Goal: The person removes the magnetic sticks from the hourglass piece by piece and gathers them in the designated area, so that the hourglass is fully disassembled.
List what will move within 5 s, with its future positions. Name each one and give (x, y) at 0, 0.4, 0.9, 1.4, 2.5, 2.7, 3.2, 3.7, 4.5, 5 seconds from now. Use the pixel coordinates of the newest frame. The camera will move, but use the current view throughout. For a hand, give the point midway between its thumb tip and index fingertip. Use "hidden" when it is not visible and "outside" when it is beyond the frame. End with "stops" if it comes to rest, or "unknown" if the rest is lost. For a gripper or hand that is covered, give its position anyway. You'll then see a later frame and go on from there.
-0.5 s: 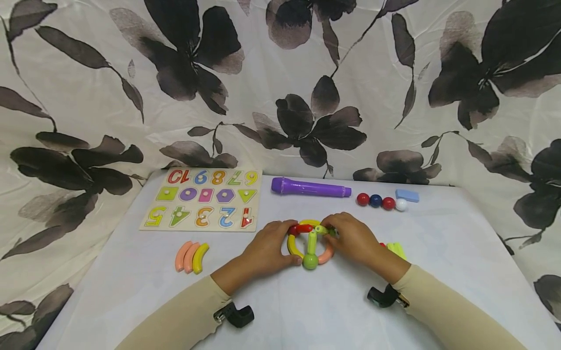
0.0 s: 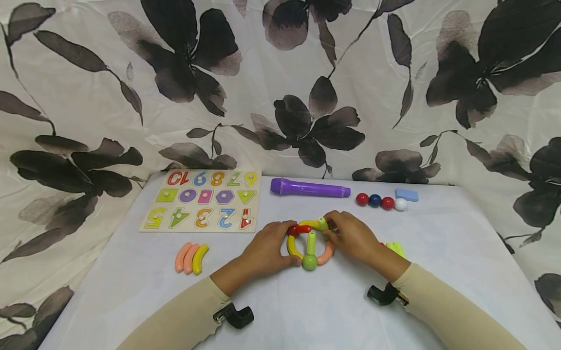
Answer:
lime green straight stick: (324, 223) (337, 218) (369, 218) (394, 220) (410, 253) stops
right hand: (315, 226) (328, 219) (357, 218) (382, 221) (396, 253) (394, 255) (377, 230) (319, 240) (303, 243) (307, 243)

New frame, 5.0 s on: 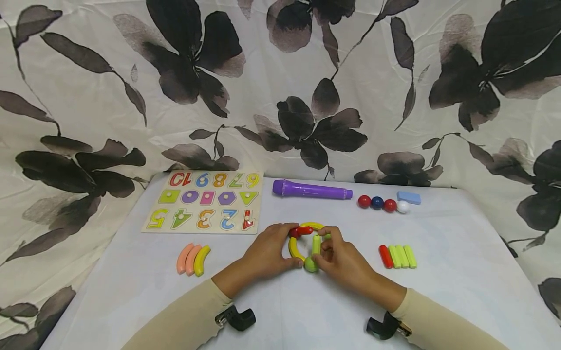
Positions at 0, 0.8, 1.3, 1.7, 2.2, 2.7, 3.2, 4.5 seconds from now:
lime green straight stick: (316, 245) (374, 232) (397, 247) (380, 256) stops
red straight stick: (305, 230) (305, 230) (305, 230) (305, 230) (305, 230) (305, 230) (305, 230) (356, 224)
right hand: (309, 245) (363, 232) (384, 248) (370, 256) (366, 257) (336, 238) (298, 232) (353, 226)

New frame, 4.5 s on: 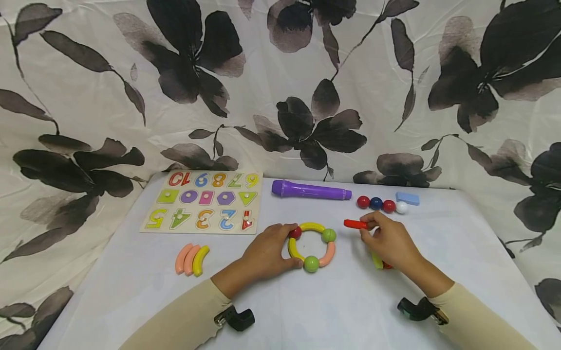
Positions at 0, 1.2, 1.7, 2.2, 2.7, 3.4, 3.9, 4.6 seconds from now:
red straight stick: (355, 225) (428, 248) (422, 255) (416, 255) stops
red magnetic ball: (295, 232) (295, 232) (295, 232) (295, 232) (296, 233) (298, 236) (294, 238) (284, 206)
green magnetic ball: (311, 263) (311, 263) (311, 263) (311, 263) (311, 263) (321, 263) stops
right hand: (352, 226) (424, 249) (415, 257) (410, 258) (378, 244) (320, 245) stops

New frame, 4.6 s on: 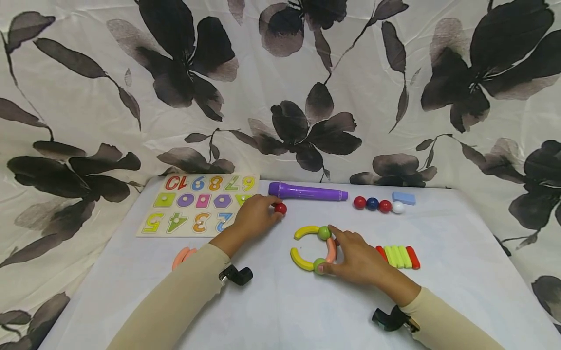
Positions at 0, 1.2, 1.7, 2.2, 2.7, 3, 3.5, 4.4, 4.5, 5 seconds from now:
yellow curved stick: (306, 230) (306, 230) (297, 241) (295, 247) (290, 251) (289, 251) (274, 254) (226, 264) (221, 265) (207, 265)
green magnetic ball: (324, 233) (324, 233) (313, 233) (309, 236) stops
yellow curved stick: (300, 261) (300, 261) (311, 273) stops
green magnetic ball: (319, 264) (319, 264) (330, 262) stops
left hand: (274, 209) (274, 212) (289, 241) (293, 248) (288, 251) (287, 251) (272, 254) (226, 265) (221, 266) (208, 266)

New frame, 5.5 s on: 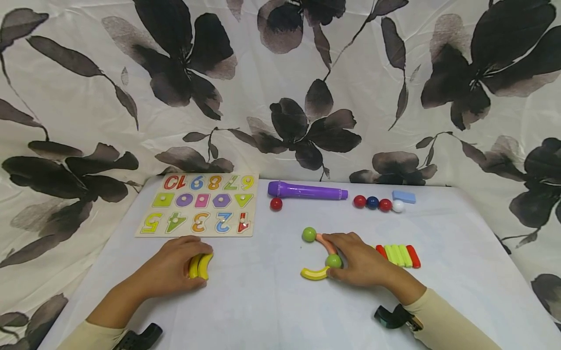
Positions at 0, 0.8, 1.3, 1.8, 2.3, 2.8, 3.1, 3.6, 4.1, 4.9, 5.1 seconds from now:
green magnetic ball: (309, 234) (305, 236) (303, 237) (303, 239) (304, 239) (297, 233) (286, 221) (269, 213) stops
left hand: (203, 267) (253, 253) (286, 243) (300, 240) (301, 240) (292, 231) (281, 220) (263, 213) (262, 211) (279, 233) (285, 251)

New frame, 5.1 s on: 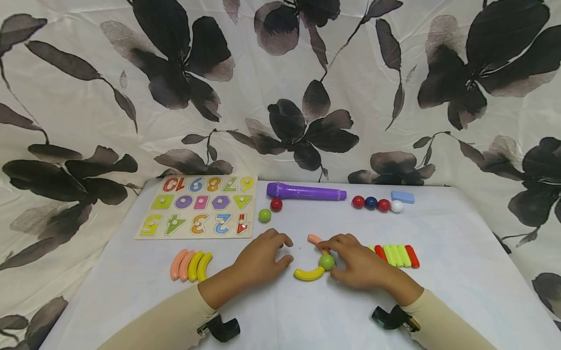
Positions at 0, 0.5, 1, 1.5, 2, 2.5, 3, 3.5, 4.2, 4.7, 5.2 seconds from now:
yellow curved stick: (309, 275) (300, 263) (301, 261) (295, 258) (278, 259) (241, 260) (221, 264) (212, 269) stops
green magnetic ball: (326, 262) (319, 261) (316, 264) (313, 261) stops
left hand: (284, 251) (292, 262) (299, 263) (292, 265) (277, 259) (242, 258) (222, 264) (213, 268) (230, 262) (280, 267) (307, 258)
right hand: (315, 256) (312, 261) (310, 264) (313, 256) (313, 256) (312, 255) (312, 255) (312, 255) (313, 253) (315, 243) (314, 243)

